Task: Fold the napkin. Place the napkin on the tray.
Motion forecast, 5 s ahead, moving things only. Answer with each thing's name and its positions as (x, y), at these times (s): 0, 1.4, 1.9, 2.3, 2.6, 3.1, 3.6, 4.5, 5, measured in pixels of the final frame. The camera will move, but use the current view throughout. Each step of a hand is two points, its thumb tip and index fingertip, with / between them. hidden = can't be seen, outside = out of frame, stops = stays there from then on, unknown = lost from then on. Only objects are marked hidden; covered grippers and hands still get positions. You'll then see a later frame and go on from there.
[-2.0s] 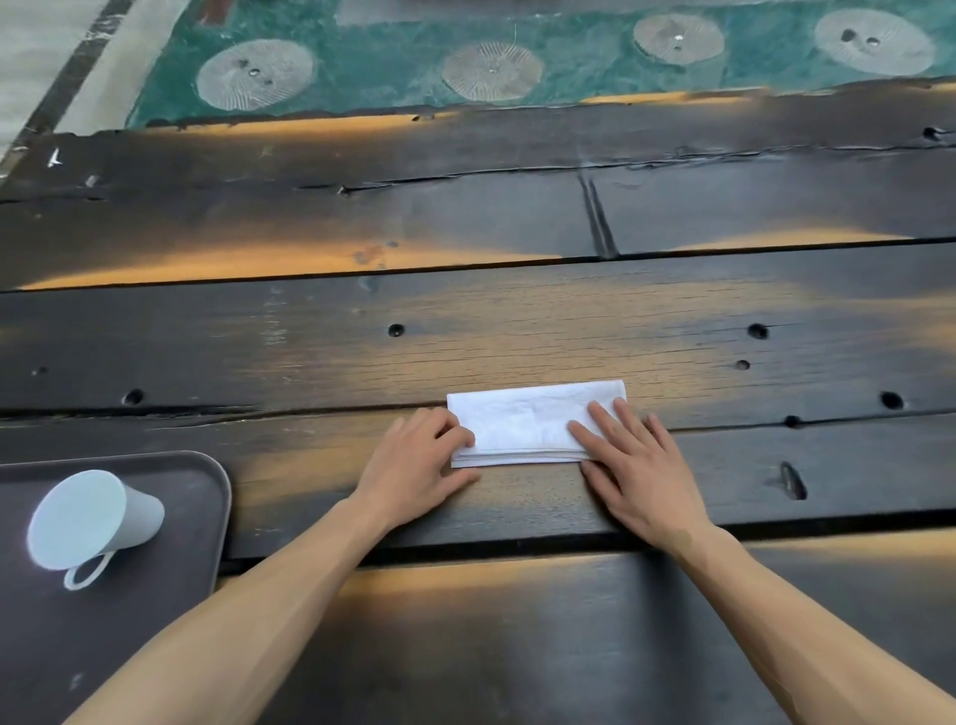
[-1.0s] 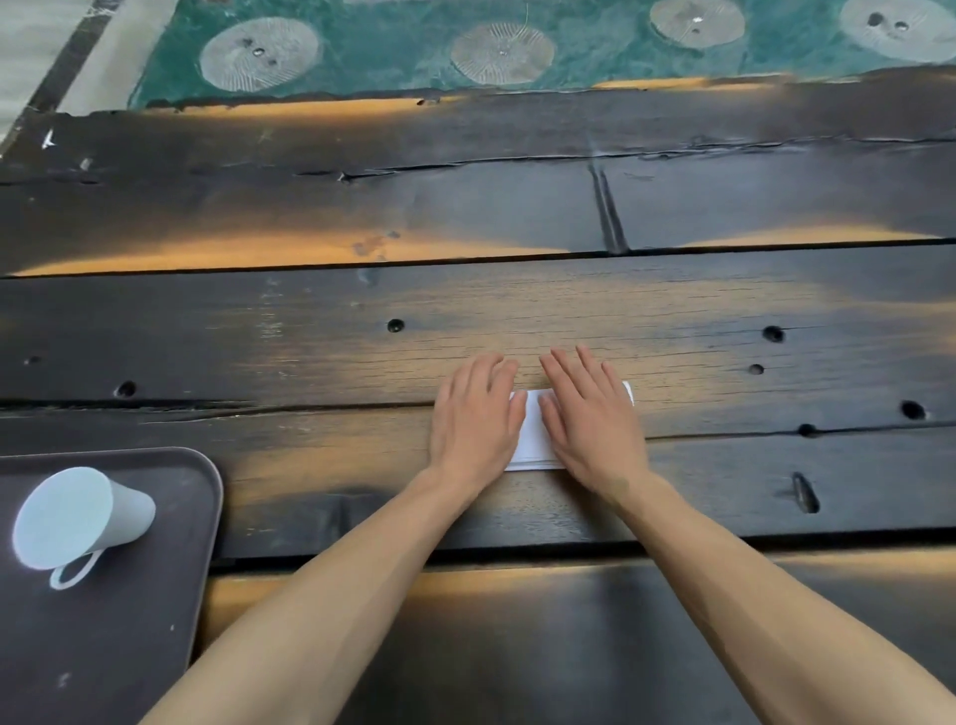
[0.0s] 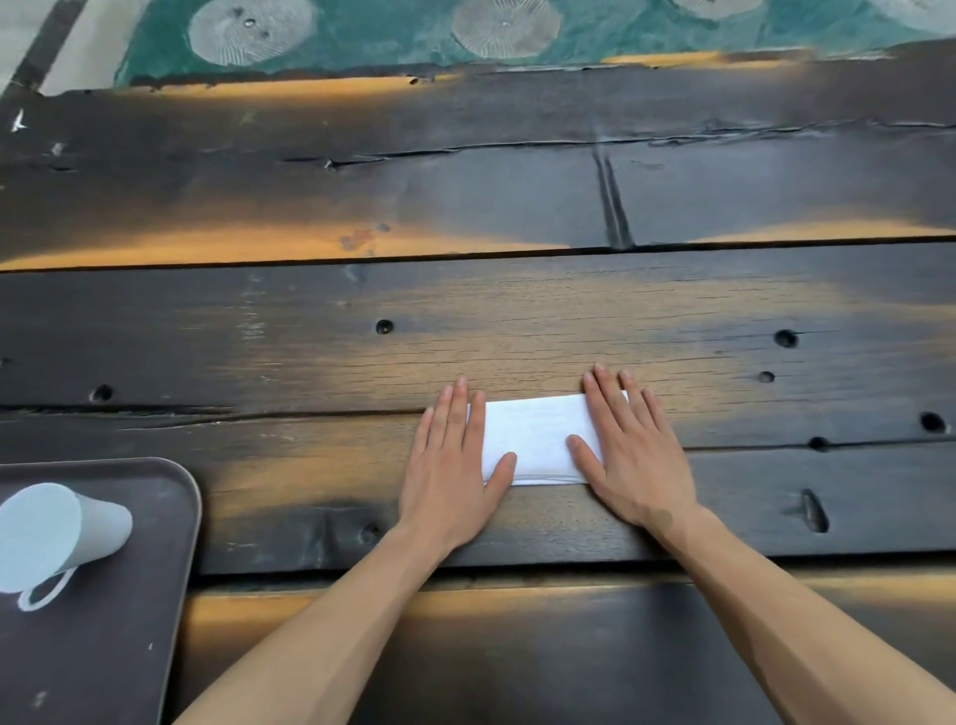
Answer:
white folded napkin: (541, 439) (536, 477) (517, 535) (357, 633) outside outside outside outside outside
left hand: (506, 449)/(471, 392) (446, 459)/(435, 441) (383, 524)/(382, 489) (178, 629)/(184, 611) outside outside outside outside outside
right hand: (575, 435)/(592, 378) (618, 475)/(627, 461) (622, 505)/(625, 488) (482, 575)/(490, 557) (256, 678)/(275, 642) outside outside/(95, 711) outside/(142, 695) (137, 705)/(151, 711)

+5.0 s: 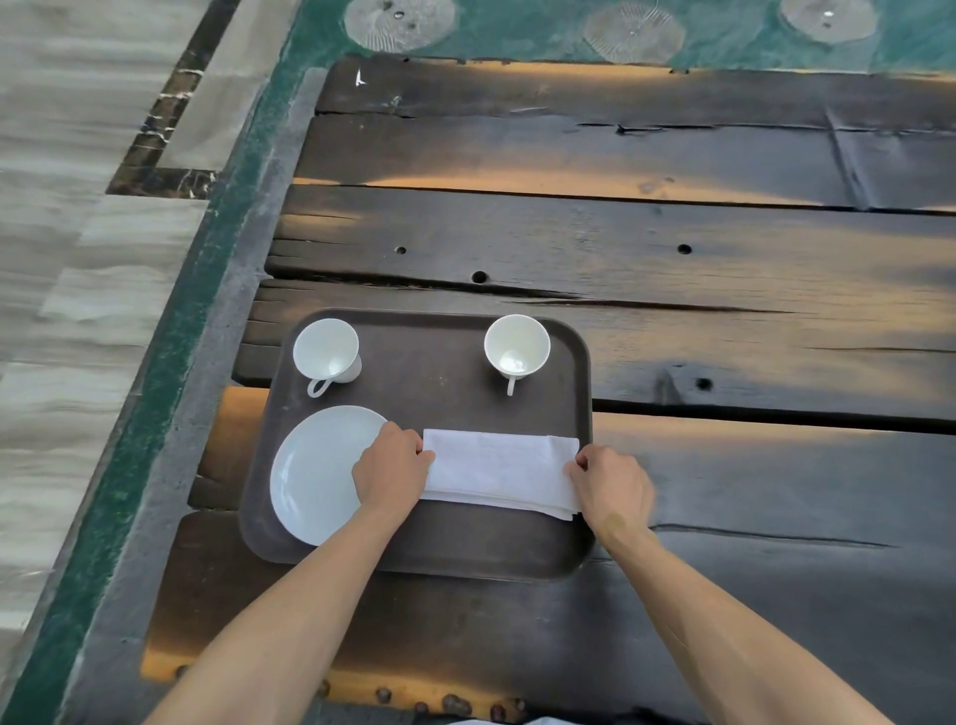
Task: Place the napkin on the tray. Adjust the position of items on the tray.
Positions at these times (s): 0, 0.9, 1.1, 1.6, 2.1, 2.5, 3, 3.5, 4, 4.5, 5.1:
left hand: (419, 449)/(414, 463) (413, 444)/(405, 448) (417, 452)/(407, 452) (417, 526)/(402, 508) (365, 598)/(348, 565) (316, 556)/(310, 527) (272, 492)/(277, 461) (267, 422)/(272, 401) (290, 374)/(296, 317) (313, 372)/(321, 318) (323, 377)/(317, 325)
right hand: (582, 464)/(583, 473) (582, 457)/(591, 449) (569, 459)/(584, 444) (499, 499)/(500, 482) (460, 552)/(459, 525) (410, 529)/(416, 504) (355, 481)/(369, 461) (342, 433)/(360, 414) (334, 385)/(360, 328) (333, 382)/(358, 325) (344, 374)/(358, 318)

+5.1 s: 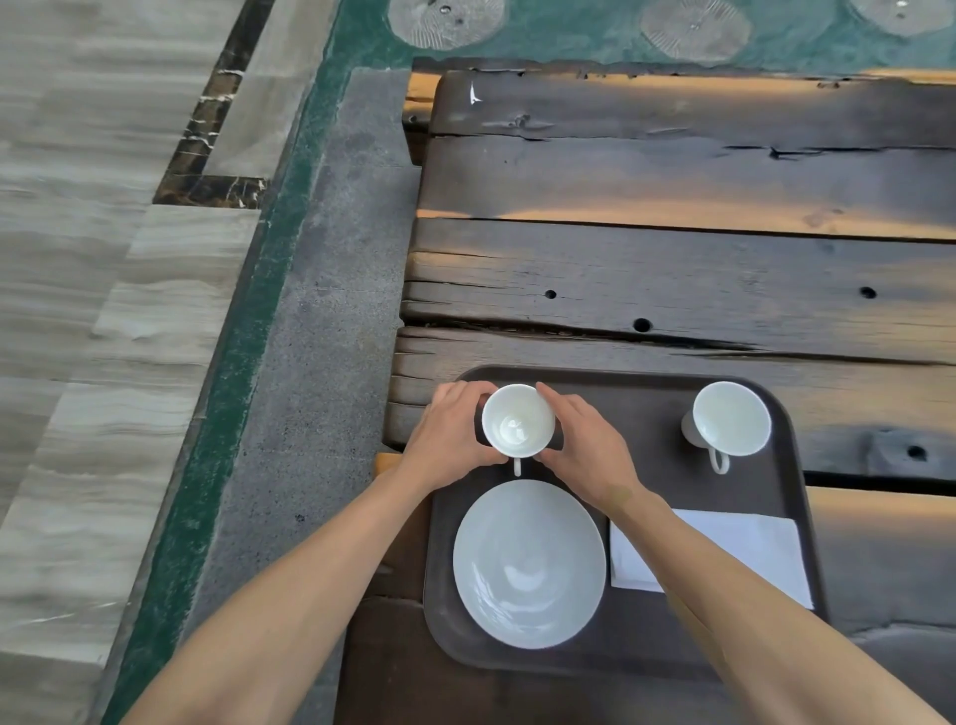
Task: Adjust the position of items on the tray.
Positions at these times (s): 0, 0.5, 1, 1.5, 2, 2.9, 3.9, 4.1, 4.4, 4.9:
left hand: (511, 453)/(498, 392) (521, 451)/(507, 390) (524, 448)/(506, 391) (521, 448)/(504, 393) (503, 458)/(484, 394) (644, 544)/(622, 500) (706, 473)/(687, 425) (704, 462)/(693, 390) (706, 449)/(700, 368) (712, 453)/(704, 385)
right hand: (530, 447)/(541, 383) (536, 449)/(549, 385) (537, 450)/(550, 388) (536, 451)/(550, 387) (550, 466)/(568, 422) (705, 544)/(702, 520) (776, 473)/(783, 427) (756, 465)/(772, 398) (740, 460)/(753, 384) (731, 456)/(740, 386)

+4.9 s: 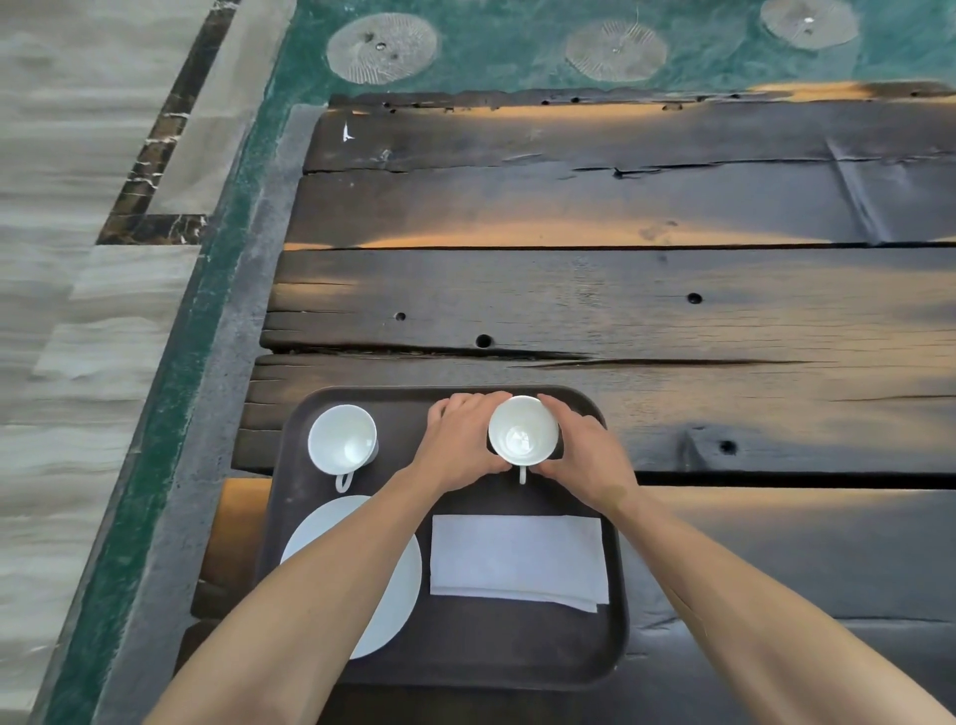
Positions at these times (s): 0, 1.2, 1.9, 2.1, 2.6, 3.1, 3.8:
left hand: (513, 460)/(509, 396) (512, 469)/(505, 409) (493, 479)/(477, 431) (485, 508)/(471, 468) (434, 577)/(423, 539) (322, 599)/(323, 552) (287, 634)/(286, 535)
right hand: (530, 462)/(542, 395) (519, 474)/(531, 413) (538, 478)/(553, 451) (536, 504)/(543, 486) (481, 566)/(492, 537) (382, 591)/(401, 556) (393, 633)/(412, 563)

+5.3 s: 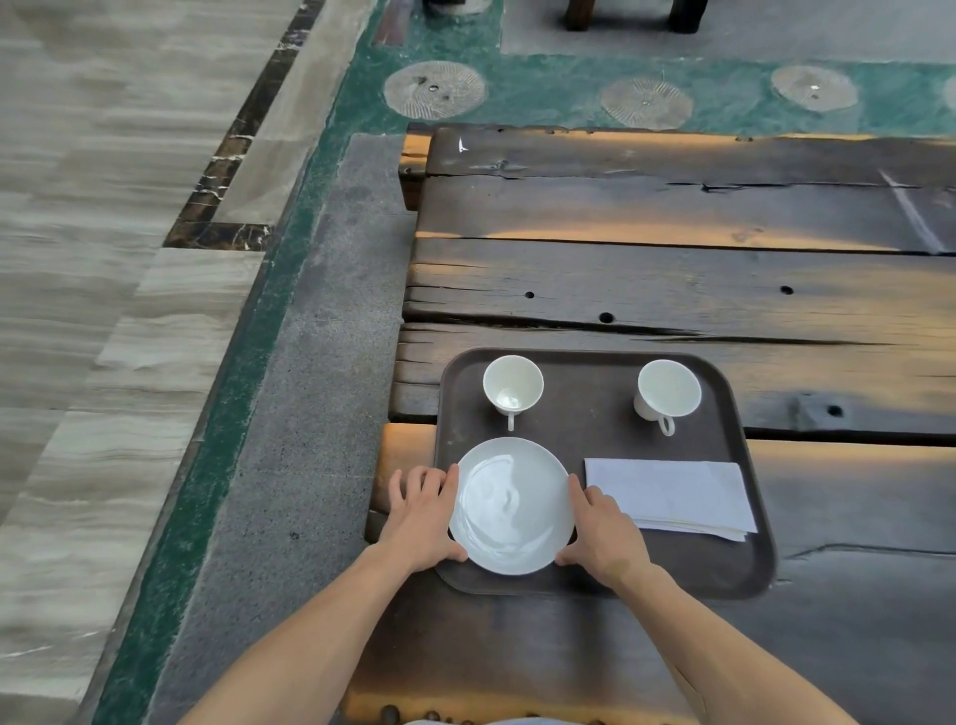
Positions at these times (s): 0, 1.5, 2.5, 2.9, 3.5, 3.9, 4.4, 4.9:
left hand: (467, 548)/(454, 463) (612, 516)/(610, 493) (596, 522)/(600, 514) (604, 526)/(606, 511) (622, 509)/(625, 481) (627, 517)/(629, 468) (629, 516)/(628, 464) (649, 496)/(636, 454)
right hand: (557, 555)/(572, 479) (755, 531)/(728, 514) (741, 521)/(725, 514) (705, 519)/(716, 513) (660, 509)/(662, 460) (662, 510)/(660, 461) (663, 507)/(669, 457) (669, 496)/(665, 458)

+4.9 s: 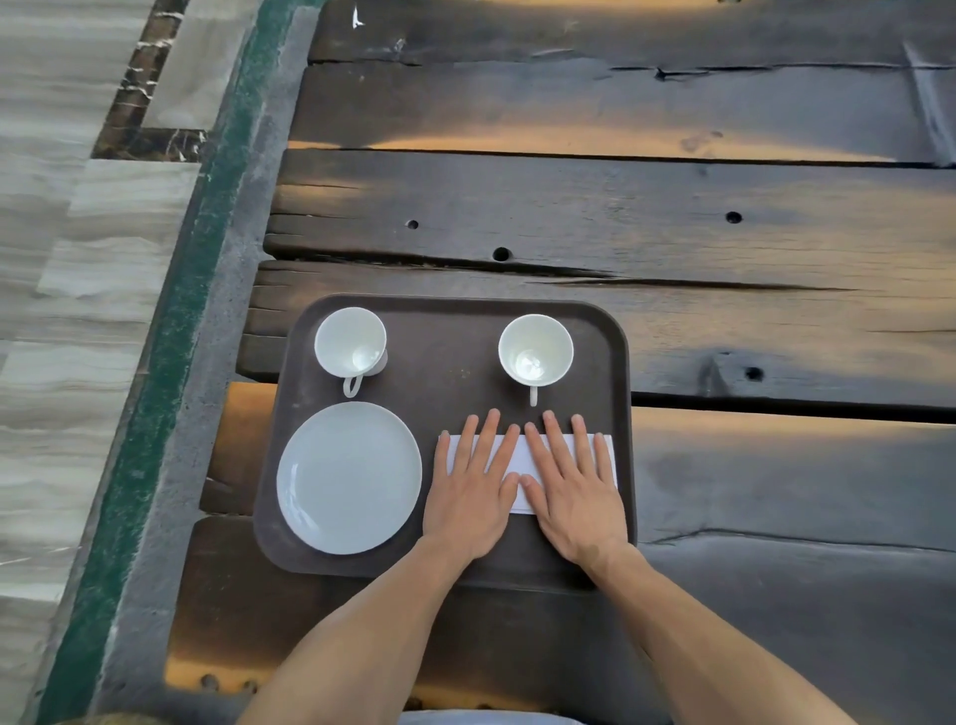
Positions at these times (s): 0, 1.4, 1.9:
left hand: (510, 471)/(503, 423) (433, 420)/(447, 417) (429, 425)/(440, 420)
right hand: (528, 474)/(538, 427) (603, 449)/(594, 443) (595, 449)/(588, 444)

